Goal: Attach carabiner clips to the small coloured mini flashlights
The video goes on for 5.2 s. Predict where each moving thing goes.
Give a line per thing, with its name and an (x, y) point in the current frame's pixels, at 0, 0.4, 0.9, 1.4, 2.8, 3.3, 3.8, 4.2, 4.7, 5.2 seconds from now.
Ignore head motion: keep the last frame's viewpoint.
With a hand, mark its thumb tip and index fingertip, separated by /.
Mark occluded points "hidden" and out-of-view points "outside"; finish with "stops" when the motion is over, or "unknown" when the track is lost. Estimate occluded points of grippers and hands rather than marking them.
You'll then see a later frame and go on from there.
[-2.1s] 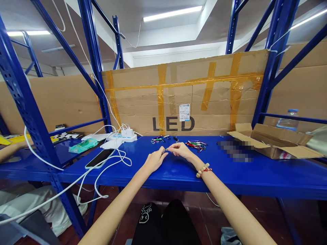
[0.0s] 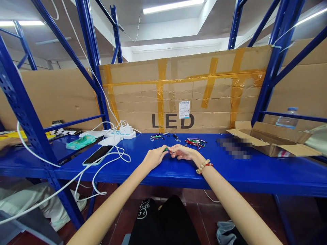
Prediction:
green mini flashlight: (166, 150) (164, 149) (166, 151) (166, 150) (156, 145) (157, 146) (162, 150) stops
left hand: (167, 152)/(168, 150) (165, 149)/(167, 147) (167, 153)/(168, 151) (167, 152)/(168, 150) (159, 144)/(158, 143) (159, 145)/(159, 144) (165, 150)/(166, 148) stops
right hand: (167, 150)/(169, 152) (166, 146)/(169, 153) (167, 146)/(173, 152) (168, 147)/(173, 151) (169, 157)/(163, 153) (168, 157)/(163, 153) (168, 156)/(164, 153) (168, 156)/(164, 153) (167, 154)/(165, 155) (167, 154)/(166, 158)

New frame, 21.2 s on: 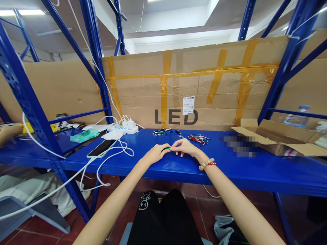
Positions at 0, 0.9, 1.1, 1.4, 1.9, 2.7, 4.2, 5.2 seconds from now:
green mini flashlight: (168, 148) (166, 145) (166, 143) (166, 137) (177, 139) (184, 139) (179, 135) (181, 138)
left hand: (170, 149)/(172, 150) (169, 146)/(171, 146) (169, 144)/(172, 143) (170, 139)/(173, 138) (179, 141)/(181, 141) (183, 140)/(183, 142) (181, 134)/(181, 135) (184, 138)/(182, 139)
right hand: (170, 149)/(170, 150) (168, 144)/(169, 147) (168, 142)/(169, 145) (170, 137)/(170, 136) (180, 139)/(181, 138) (183, 138)/(187, 142) (190, 135)/(189, 137) (185, 130)/(185, 133)

